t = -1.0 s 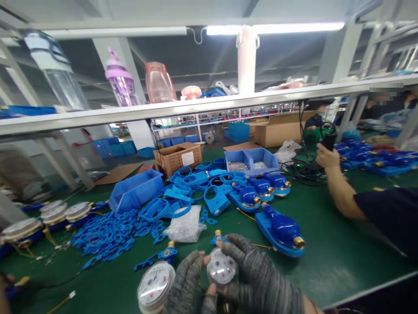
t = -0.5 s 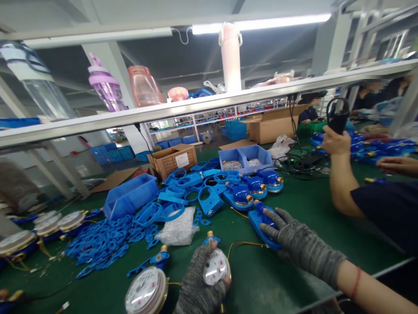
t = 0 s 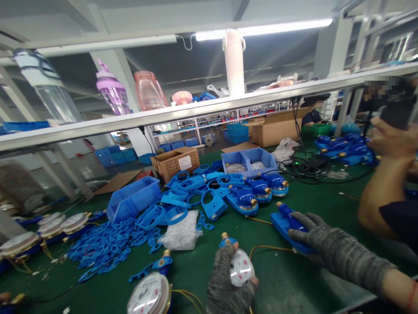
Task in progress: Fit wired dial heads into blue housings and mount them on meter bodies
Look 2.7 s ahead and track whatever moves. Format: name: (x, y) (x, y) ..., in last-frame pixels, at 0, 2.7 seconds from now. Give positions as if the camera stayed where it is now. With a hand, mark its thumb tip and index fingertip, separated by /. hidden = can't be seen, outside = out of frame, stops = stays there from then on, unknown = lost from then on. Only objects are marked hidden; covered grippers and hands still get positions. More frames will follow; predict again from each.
assembled blue water meter: (297, 229) (288, 223)
blue plastic housing: (213, 204) (230, 225)
left hand: (248, 275)/(235, 247) (215, 219)/(208, 211)
right hand: (308, 247)/(285, 232) (239, 224)/(236, 222)

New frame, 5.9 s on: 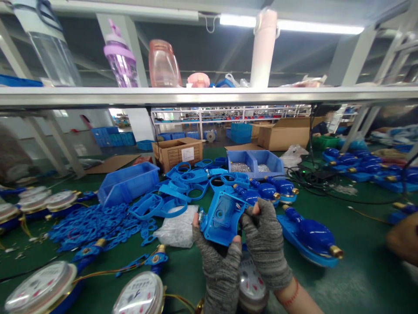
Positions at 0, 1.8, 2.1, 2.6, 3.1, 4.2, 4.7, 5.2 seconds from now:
water meter with white dial and wire: (251, 281) (251, 281) (251, 281) (251, 281) (252, 275) (252, 278) (245, 279) (277, 268)
blue plastic housing: (223, 218) hidden (237, 243) (241, 249) (243, 258) (244, 258) (238, 258) (262, 248)

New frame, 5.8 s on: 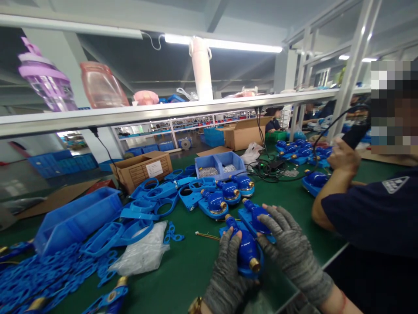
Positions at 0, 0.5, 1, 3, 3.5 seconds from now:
water meter with white dial and wire: (245, 249) (263, 231) (255, 233) stops
assembled blue water meter: (263, 222) (270, 214) (264, 219) (264, 219) hidden
blue plastic housing: (239, 250) (254, 236) (249, 245) stops
water meter with white dial and wire: (112, 305) (112, 305) outside (198, 291) hidden
blue plastic housing: (134, 230) (134, 230) (134, 230) (134, 216) (183, 244)
left hand: (258, 275)/(239, 235) (283, 270)/(255, 217) outside/(95, 307) (106, 218)/(116, 213) (197, 262)/(198, 252)
right hand: (259, 232)/(256, 218) (275, 213)/(274, 203) unknown

